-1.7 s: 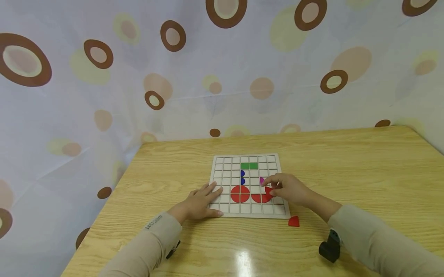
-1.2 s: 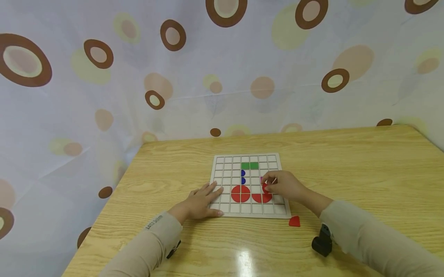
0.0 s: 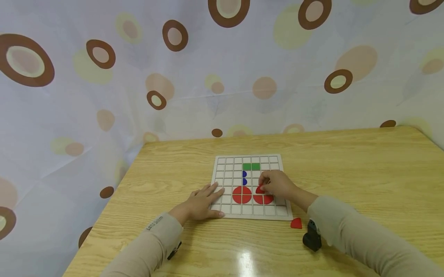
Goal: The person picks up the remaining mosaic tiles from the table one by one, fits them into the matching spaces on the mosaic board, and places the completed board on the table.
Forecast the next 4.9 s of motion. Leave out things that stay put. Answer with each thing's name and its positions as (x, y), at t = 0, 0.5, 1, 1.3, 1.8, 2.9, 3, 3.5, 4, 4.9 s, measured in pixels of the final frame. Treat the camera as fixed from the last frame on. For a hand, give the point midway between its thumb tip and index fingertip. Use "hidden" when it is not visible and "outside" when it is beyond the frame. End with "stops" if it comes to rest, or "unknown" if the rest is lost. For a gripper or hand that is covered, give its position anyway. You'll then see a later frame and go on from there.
right hand: (264, 185) (263, 185) (262, 186) (262, 187) (261, 186) (281, 203) (283, 205) (296, 216) (298, 219) (299, 222)

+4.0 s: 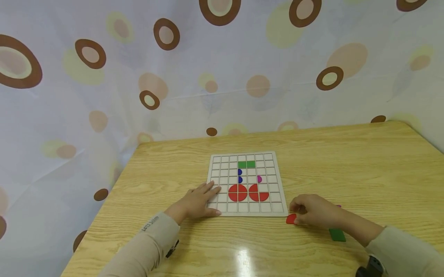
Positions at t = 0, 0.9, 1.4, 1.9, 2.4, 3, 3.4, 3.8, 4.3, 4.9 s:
red quarter-circle tile: (291, 219) (294, 219) (297, 221) (299, 222) (297, 224) (285, 210) (277, 200) (272, 191) (267, 187) (263, 186)
right hand: (292, 214) (294, 218) (297, 221) (299, 220) (295, 216) (285, 204) (278, 194) (274, 187) (269, 182) (265, 181)

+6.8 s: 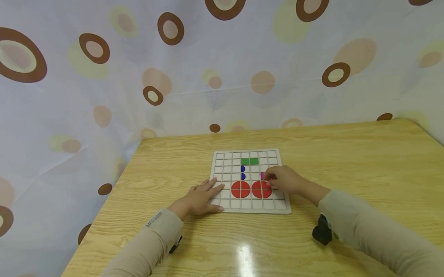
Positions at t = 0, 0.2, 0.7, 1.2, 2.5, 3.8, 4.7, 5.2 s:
magenta semicircle tile: hidden hidden (340, 209) (340, 209) (342, 207) (332, 201) (300, 188) (289, 178)
right hand: (269, 180) (274, 181) (292, 185) (307, 185) (338, 203) (331, 198) (302, 186) (291, 178)

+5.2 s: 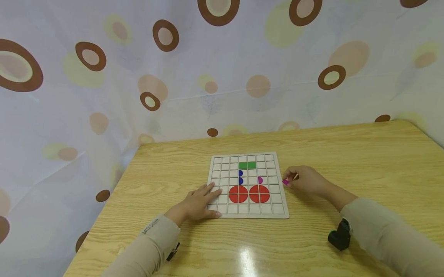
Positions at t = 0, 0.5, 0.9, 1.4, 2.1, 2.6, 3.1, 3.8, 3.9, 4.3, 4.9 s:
magenta semicircle tile: (286, 182) (277, 175) (271, 169) (263, 170) (260, 171) stops
right hand: (289, 181) (279, 174) (272, 169) (265, 167) (263, 168) (262, 169) (263, 168) (266, 168) (267, 169) (276, 176) (295, 192)

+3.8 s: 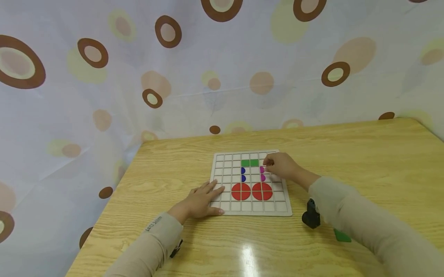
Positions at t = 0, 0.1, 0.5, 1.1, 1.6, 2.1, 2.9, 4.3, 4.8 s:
green square tile: (343, 236) (343, 236) (343, 236) (343, 236) (343, 236) (343, 236) (343, 236) (315, 204) (299, 187)
right hand: (269, 166) (270, 167) (279, 174) (298, 190) (312, 207) (332, 223) (340, 232) (315, 200) (302, 183)

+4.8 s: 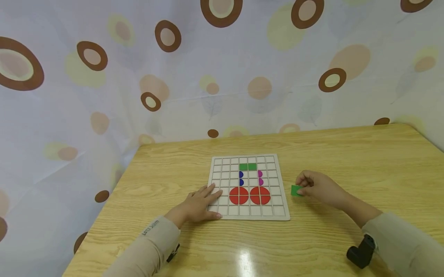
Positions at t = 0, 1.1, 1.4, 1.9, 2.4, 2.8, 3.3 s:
green square tile: (296, 190) (272, 169) (267, 166) (263, 165) (261, 166) (260, 166) hidden
right hand: (299, 186) (276, 166) (271, 164) (267, 162) stops

